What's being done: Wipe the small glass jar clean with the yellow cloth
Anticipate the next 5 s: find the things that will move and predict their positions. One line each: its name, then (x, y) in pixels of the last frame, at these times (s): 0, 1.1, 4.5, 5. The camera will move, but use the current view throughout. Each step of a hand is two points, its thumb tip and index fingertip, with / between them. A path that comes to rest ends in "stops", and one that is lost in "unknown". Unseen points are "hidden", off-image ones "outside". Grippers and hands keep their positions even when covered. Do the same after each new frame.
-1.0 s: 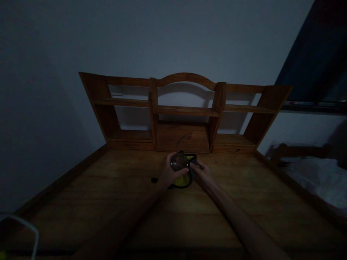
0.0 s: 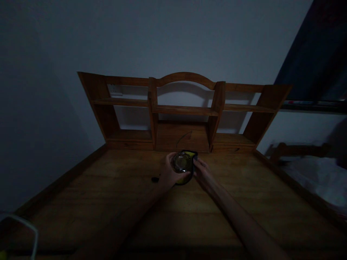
left hand: (189, 172)/(176, 155) (188, 170)/(178, 152) (177, 158)/(178, 155) (172, 154)/(179, 156)
right hand: (194, 160)/(191, 158) (193, 160)/(188, 159) (191, 162)/(188, 159) (188, 165)/(189, 161)

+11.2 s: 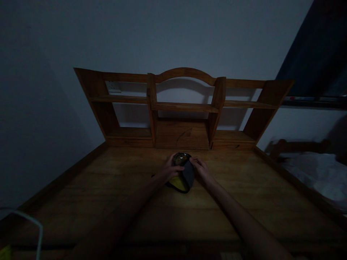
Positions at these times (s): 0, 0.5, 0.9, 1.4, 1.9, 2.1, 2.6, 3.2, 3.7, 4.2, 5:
left hand: (184, 168)/(180, 154) (186, 171)/(183, 153) (183, 163)/(180, 152) (178, 154)/(178, 150) (178, 154)/(177, 149) (178, 155)/(177, 149) (176, 154)/(178, 149) (177, 155)/(177, 150) (182, 159)/(180, 150) (182, 165)/(180, 150) (178, 162)/(178, 152)

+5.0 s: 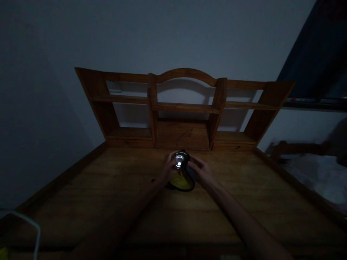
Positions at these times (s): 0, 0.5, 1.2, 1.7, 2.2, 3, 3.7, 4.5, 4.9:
small glass jar: (181, 160) (180, 159) (190, 166) (188, 168) (187, 169) (183, 164) (184, 164) (188, 169) (188, 169)
yellow cloth with dark trim: (184, 178) (184, 177) (184, 163) (186, 165) (181, 164) (185, 174) (186, 177) stops
left hand: (178, 162)/(178, 152) (178, 159)/(177, 151) (195, 176)/(191, 154) (195, 179)/(190, 154) (192, 180)/(189, 153) (185, 171)/(183, 154) (187, 172)/(184, 153) (186, 174)/(191, 157) (187, 176)/(191, 157)
right hand: (190, 163)/(188, 155) (189, 164)/(189, 154) (198, 164)/(194, 156) (197, 163)/(193, 155) (195, 166)/(189, 155) (190, 163)/(187, 153) (190, 167)/(188, 153) (192, 167)/(189, 155) (194, 164)/(190, 156)

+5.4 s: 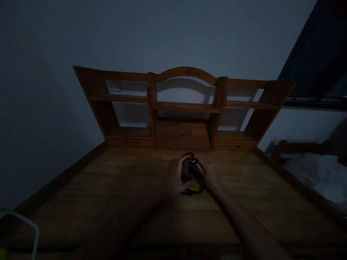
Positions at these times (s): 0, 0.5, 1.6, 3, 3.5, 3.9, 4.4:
small glass jar: (188, 171) (186, 170) (180, 161) (185, 169) (185, 170) (185, 169) (187, 172)
yellow cloth with dark trim: (194, 181) (192, 182) (188, 180) (184, 191) stops
left hand: (193, 183)/(189, 157) (191, 181)/(190, 159) (176, 165)/(182, 154) (184, 172)/(193, 165) (184, 172)/(191, 161) (181, 171)/(191, 162) (184, 173)/(190, 160)
right hand: (195, 164)/(192, 162) (193, 166)/(188, 158) (198, 156)/(191, 158) (189, 167)/(186, 164) (191, 166)/(188, 164) (191, 166)/(188, 160) (194, 165)/(191, 162)

